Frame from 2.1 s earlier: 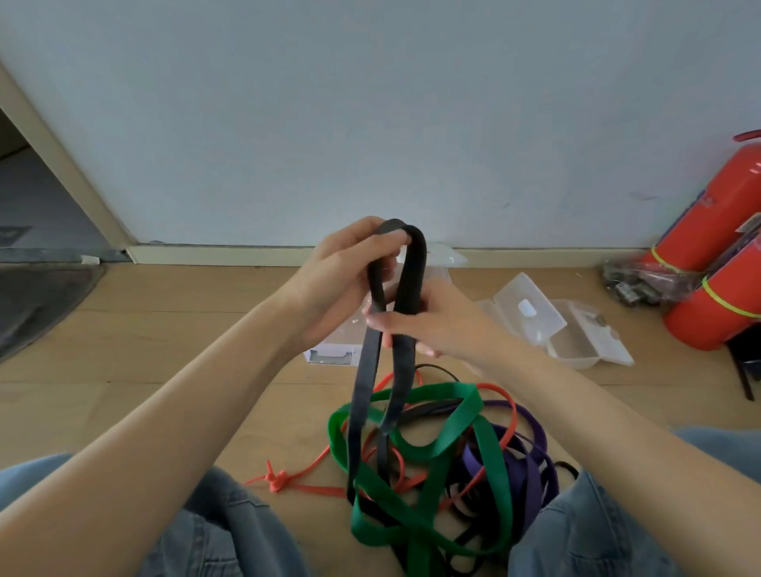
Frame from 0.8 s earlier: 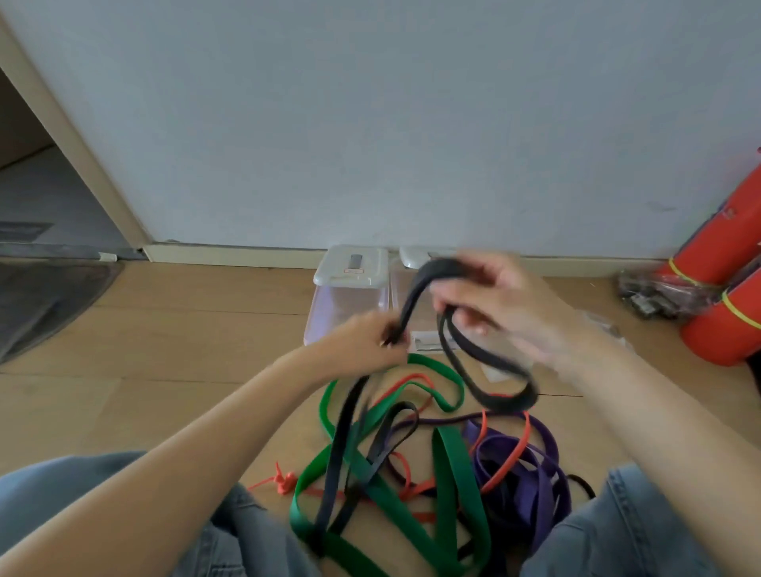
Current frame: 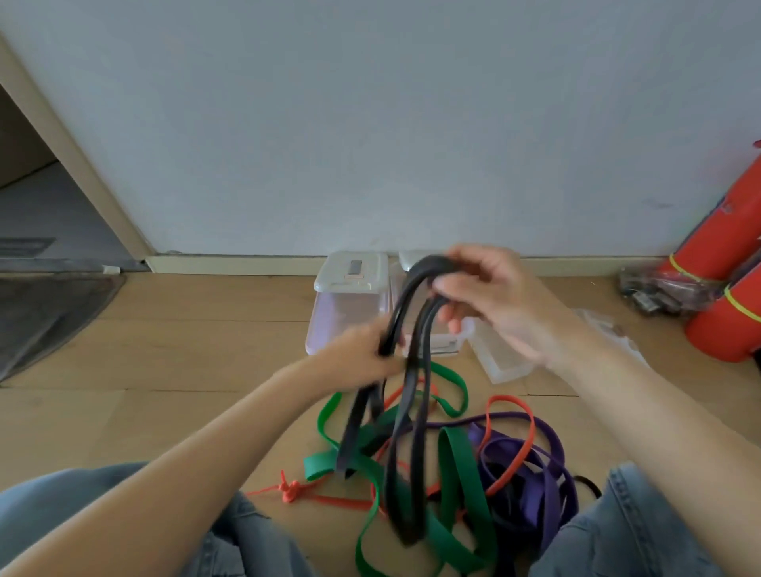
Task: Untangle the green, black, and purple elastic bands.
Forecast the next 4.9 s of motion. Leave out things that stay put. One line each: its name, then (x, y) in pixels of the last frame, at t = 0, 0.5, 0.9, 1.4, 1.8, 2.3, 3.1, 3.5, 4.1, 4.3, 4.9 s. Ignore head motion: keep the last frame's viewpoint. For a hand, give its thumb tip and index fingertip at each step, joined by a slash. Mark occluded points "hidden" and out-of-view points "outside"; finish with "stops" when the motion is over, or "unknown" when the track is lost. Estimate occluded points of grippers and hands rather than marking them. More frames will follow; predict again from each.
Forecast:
wide black elastic band: (410, 345) (386, 365) (440, 299) (418, 346) (466, 308) (475, 351) (432, 440) (433, 448) stops
green elastic band: (410, 470) (410, 470) (410, 470) (400, 454) (441, 438) (420, 446) (378, 342) (386, 359) (356, 302) (309, 335) (312, 330)
left hand: (403, 359)/(400, 353) (414, 317)/(418, 284) (387, 379)/(380, 378) (411, 353)/(426, 319) (411, 411)/(442, 360) (381, 404)/(383, 360) (407, 247)/(407, 215) (366, 220)/(349, 201) (353, 148)/(346, 137) (290, 158)/(288, 143) (267, 372)/(271, 301)
right hand: (430, 281)/(426, 279) (409, 355)/(398, 324) (491, 236)/(486, 240) (417, 363)/(419, 354) (472, 283)/(489, 282) (485, 311)/(490, 306) (415, 405)/(398, 329) (432, 326)/(439, 322) (347, 391)/(339, 349) (328, 379)/(319, 352) (273, 294)/(275, 291)

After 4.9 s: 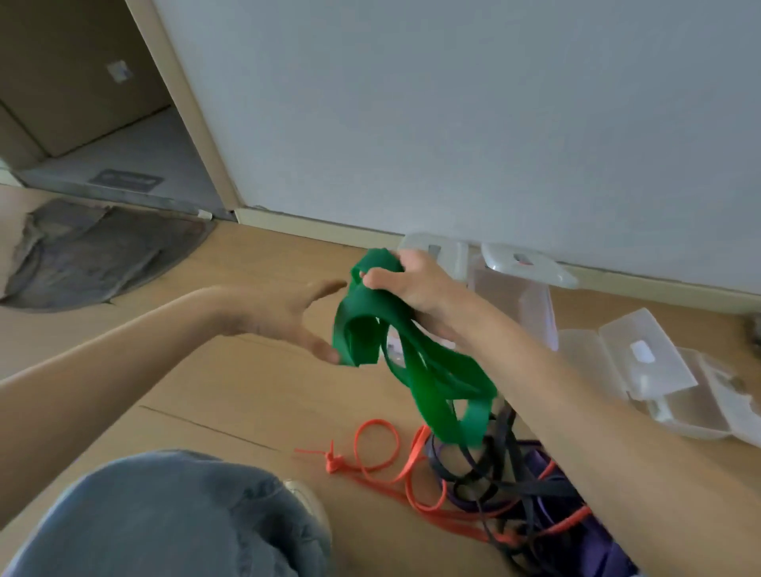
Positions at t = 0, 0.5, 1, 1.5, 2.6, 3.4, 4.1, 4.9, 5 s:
wide black elastic band: (487, 470) (487, 470) (487, 470) (487, 470) (491, 413) (678, 460) (624, 507) (527, 445) (537, 437)
green elastic band: (410, 345) (222, 377) (289, 411) (282, 383) (308, 407) stops
left hand: (343, 364)/(352, 285) (255, 311)/(246, 309) (285, 386)/(276, 372) (288, 382)/(267, 358) (438, 456)/(439, 416) (586, 434)/(582, 418) (506, 489)/(505, 473) (569, 263)/(530, 277) (560, 267)/(529, 280)
right hand: (359, 281)/(363, 279) (258, 295)/(246, 303) (310, 374)/(328, 361) (319, 388)/(311, 399) (482, 451)/(477, 442) outside (676, 398)/(641, 382) (411, 464)/(453, 384) (435, 434)/(485, 380)

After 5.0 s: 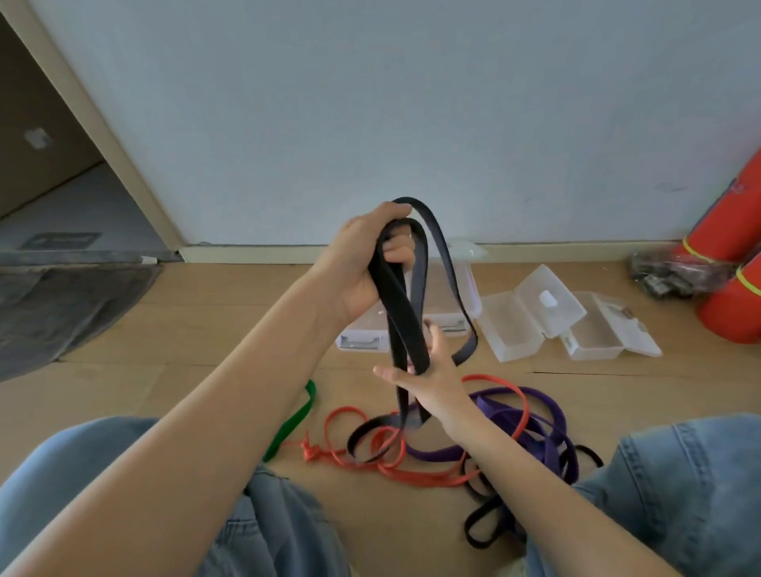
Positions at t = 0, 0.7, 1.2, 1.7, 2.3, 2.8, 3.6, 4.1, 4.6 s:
wide black elastic band: (408, 315) (405, 314) (506, 307) (648, 292) outside (738, 400) (659, 398) stops
purple elastic band: (529, 438) (529, 438) (529, 438) (529, 438) (529, 438) (529, 438) (506, 468) (490, 391) (467, 381)
thin knotted black elastic band: (490, 512) (490, 512) (490, 512) (490, 512) (490, 512) (490, 512) (543, 488) (538, 358) (581, 319)
left hand: (412, 213)/(389, 222) (454, 218)/(450, 230) (458, 347)/(483, 387) (507, 355)/(515, 352) (729, 316)/(727, 321) (602, 418)/(616, 402) (524, 435)/(502, 424) (469, 387)/(478, 353) (520, 263)/(519, 249)
right hand: (373, 370)/(410, 328) (383, 389)/(369, 353) (484, 269)/(495, 273) (594, 315)/(586, 325) outside (664, 466)/(695, 438) (571, 434)/(563, 428) (550, 306)/(536, 303) (639, 137)/(620, 133)

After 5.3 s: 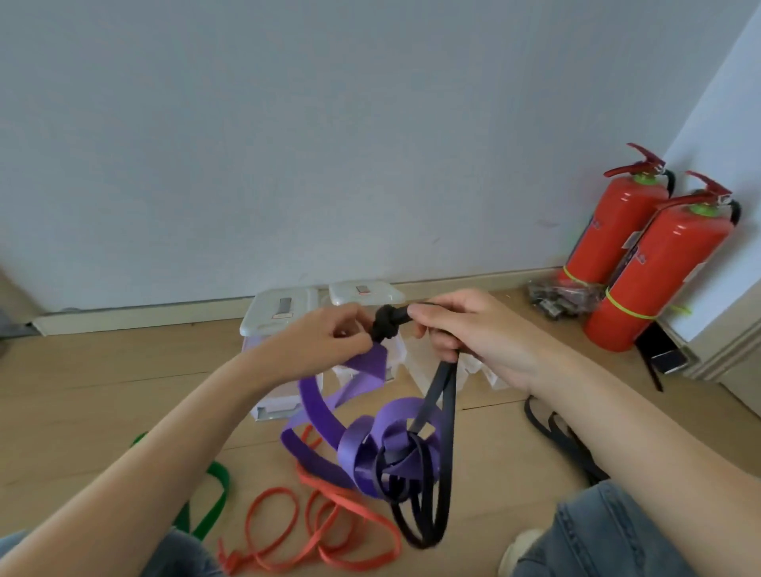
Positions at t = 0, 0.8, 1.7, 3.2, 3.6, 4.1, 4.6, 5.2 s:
purple elastic band: (363, 434) (378, 474) (437, 393) (441, 380) (446, 314) (355, 386) (348, 383) (369, 409)
thin knotted black elastic band: (422, 428) (457, 357) (428, 378) (404, 350) (418, 334) (331, 401) (365, 379) (424, 418)
left hand: (365, 335)/(383, 335) (395, 399)/(398, 399) (350, 318)/(344, 301) (317, 291)/(318, 304) (423, 372)/(417, 337) (334, 282)/(347, 298) (377, 280)/(388, 292) (348, 285)/(350, 296)
right hand: (405, 306)/(417, 337) (487, 249)/(480, 272) (462, 293)/(468, 304) (452, 283)/(449, 299) (466, 242)/(443, 260) (460, 298)/(459, 291) (373, 354)/(387, 344) (460, 364)/(471, 345)

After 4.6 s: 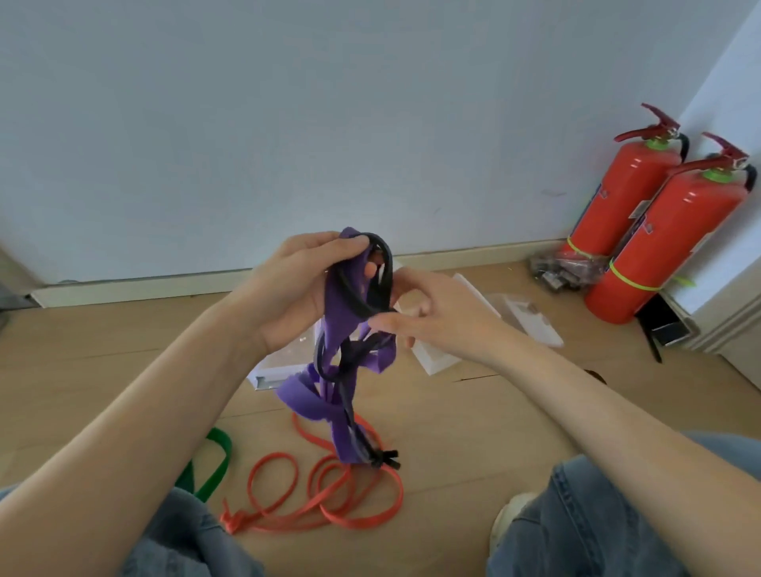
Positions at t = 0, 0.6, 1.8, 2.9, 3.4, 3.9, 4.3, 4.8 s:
purple elastic band: (339, 345) (363, 372) (412, 384) (351, 339) (351, 374) (384, 323) (393, 362) (461, 379)
thin knotted black elastic band: (359, 345) (421, 384) (347, 509) (371, 437) (371, 437) (371, 437) (378, 449) (393, 470)
left hand: (369, 240)/(381, 253) (340, 246)/(342, 257) (395, 417)/(388, 403) (369, 293)/(355, 276) (373, 299)/(380, 277) (365, 371)/(363, 356) (420, 321)/(433, 292) (365, 404)/(381, 383)
right hand: (366, 318)/(381, 309) (456, 330)/(468, 312) (463, 223)/(469, 226) (475, 348)/(487, 285) (406, 328)/(397, 313) (452, 276)/(459, 265) (410, 360)/(402, 301) (461, 306)/(465, 287)

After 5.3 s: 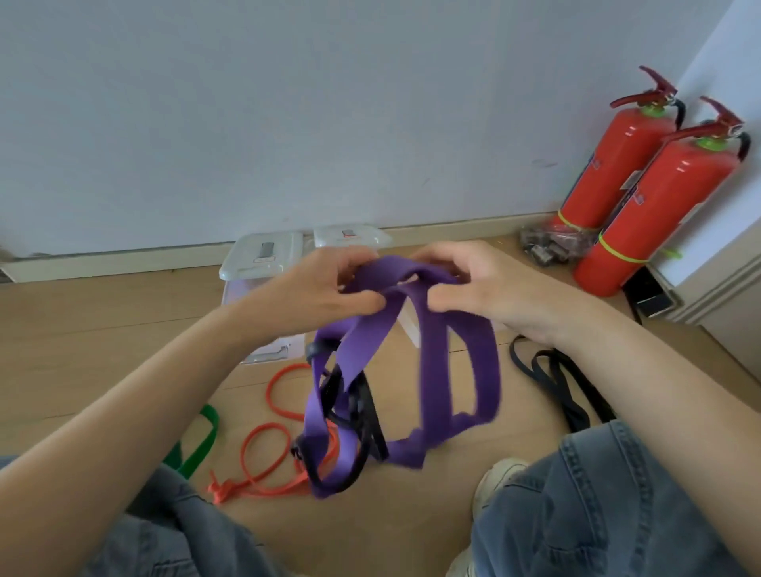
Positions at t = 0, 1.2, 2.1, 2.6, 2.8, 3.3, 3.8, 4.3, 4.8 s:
purple elastic band: (398, 339) (409, 426) (409, 426) (409, 426) (409, 426) (409, 426) (437, 409) (394, 388) (404, 341)
thin knotted black elastic band: (347, 416) (368, 303) (394, 309) (368, 320) (371, 308) (366, 303) (447, 264) (370, 328) (404, 306)
left hand: (382, 302)/(390, 294) (360, 326)/(357, 328) (352, 367)/(354, 366) (391, 242)/(393, 258) (356, 237)/(356, 242) (351, 214)/(363, 227) (415, 350)/(416, 336) (351, 280)/(351, 271) (289, 277)/(313, 279)
right hand: (413, 302)/(394, 277) (445, 202)/(443, 215) (461, 187)/(457, 207) (371, 318)/(363, 278) (399, 228)/(400, 256) (375, 257)/(366, 271) (455, 187)/(445, 193) (417, 269)/(400, 240) (471, 226)/(466, 229)

